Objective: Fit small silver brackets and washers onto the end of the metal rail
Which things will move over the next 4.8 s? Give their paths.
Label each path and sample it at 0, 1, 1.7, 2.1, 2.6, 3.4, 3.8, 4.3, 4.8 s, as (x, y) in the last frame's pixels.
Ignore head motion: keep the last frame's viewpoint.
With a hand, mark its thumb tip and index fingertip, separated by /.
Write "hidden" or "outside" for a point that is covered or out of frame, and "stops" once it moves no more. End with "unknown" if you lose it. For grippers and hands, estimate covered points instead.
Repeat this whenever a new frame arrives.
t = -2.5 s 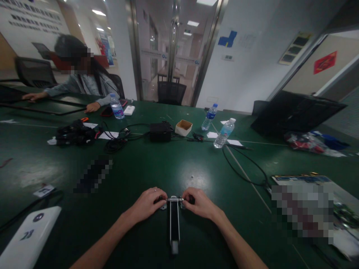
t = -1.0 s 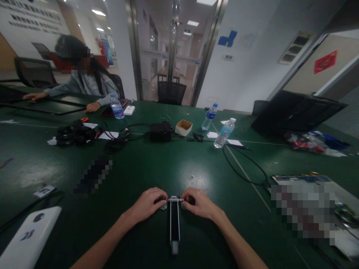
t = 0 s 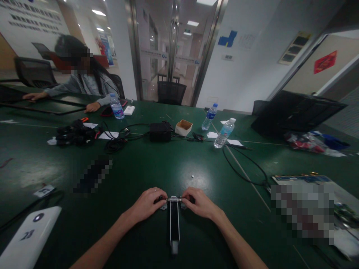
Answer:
small silver nut: (192, 176) (192, 176) (184, 187) (172, 201) (171, 201) (168, 197) stops
right hand: (184, 201)/(183, 201) (191, 179)/(191, 169) (183, 186)/(183, 186) (172, 202)/(170, 200) (173, 203)/(172, 203) (185, 204)/(186, 203) stops

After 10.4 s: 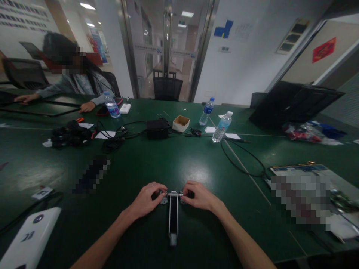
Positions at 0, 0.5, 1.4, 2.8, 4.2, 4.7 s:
metal rail with black inset: (173, 217) (173, 217) (179, 215) (217, 151) stops
small silver bracket: (164, 200) (164, 200) (166, 198) (209, 147) (209, 146) (203, 146)
right hand: (184, 198)/(185, 198) (184, 198)/(185, 197) (175, 206)/(167, 193) (215, 149)/(211, 144) (213, 149)/(210, 144) (208, 148)/(215, 144)

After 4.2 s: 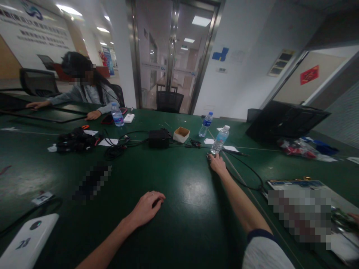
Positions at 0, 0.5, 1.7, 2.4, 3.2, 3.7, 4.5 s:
right hand: (213, 161)/(209, 156) (207, 159)/(214, 155) (209, 156)/(217, 154) (209, 159)/(217, 158) (210, 163)/(213, 164) (214, 162)/(217, 159) (216, 161)/(215, 165)

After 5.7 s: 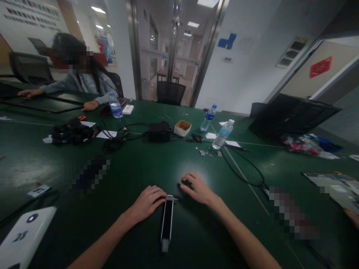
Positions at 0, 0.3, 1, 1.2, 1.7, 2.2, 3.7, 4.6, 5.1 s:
small silver bracket: (203, 152) (203, 152) (202, 153) (201, 157) (197, 168) (191, 184) (191, 184) (191, 184) hidden
right hand: (183, 184)/(183, 179) (209, 153)/(216, 148) (205, 149)/(209, 146) (195, 150)/(198, 145) (184, 177)/(182, 169) (201, 159)/(200, 154) (181, 202)/(176, 200) (174, 203)/(175, 199) (181, 196)/(180, 191)

